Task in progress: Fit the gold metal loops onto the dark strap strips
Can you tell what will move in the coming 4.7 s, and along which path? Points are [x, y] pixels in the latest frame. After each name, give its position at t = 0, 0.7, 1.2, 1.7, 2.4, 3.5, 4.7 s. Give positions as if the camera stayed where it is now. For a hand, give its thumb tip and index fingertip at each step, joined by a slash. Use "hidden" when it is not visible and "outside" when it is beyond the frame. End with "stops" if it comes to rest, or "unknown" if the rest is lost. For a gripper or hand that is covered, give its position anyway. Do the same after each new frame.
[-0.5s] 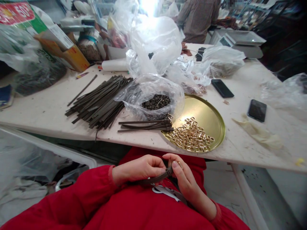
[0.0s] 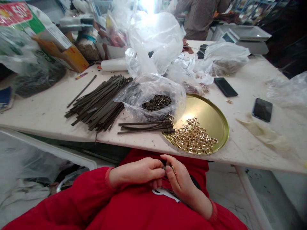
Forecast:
dark strap strip: [164, 171] [166, 170] [162, 157] [149, 119] hidden hidden hidden
dark strap strip: hidden hidden hidden hidden [139, 113] [147, 147] [128, 134]
left hand: [166, 170]/[163, 180] [163, 169]/[160, 177] [156, 154]/[156, 160] [132, 108]/[133, 109] [124, 118]/[134, 115] [154, 139]/[159, 140] [110, 111]/[111, 111]
right hand: [167, 169]/[162, 157] [175, 163]/[171, 164] [165, 155]/[160, 154] [162, 121]/[163, 115] [175, 117]/[170, 113] [161, 119]/[157, 119] [154, 156]/[159, 158]

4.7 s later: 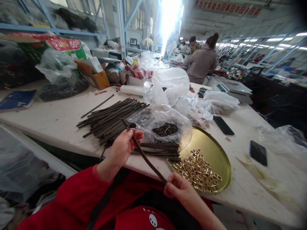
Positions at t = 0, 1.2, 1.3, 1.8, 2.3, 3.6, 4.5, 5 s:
dark strap strip: [144, 157] [137, 163] [137, 164] [138, 163] [138, 166] [152, 146] [164, 171] [164, 181]
small dark loop with gold metal: hidden hidden hidden hidden [167, 129] [166, 144] [167, 173] [171, 180]
left hand: [133, 132]/[134, 132] [147, 153]/[154, 148] [147, 153]/[154, 149] [148, 152]/[154, 149] [148, 155]/[154, 151] [161, 144]/[162, 148] [165, 175]/[167, 172] [172, 186]/[170, 185]
right hand: [166, 186]/[170, 189] [162, 133]/[162, 134] [163, 133]/[162, 132] [162, 130]/[162, 130] [168, 130]/[166, 129] [168, 142]/[169, 145] [167, 176]/[164, 173] unknown

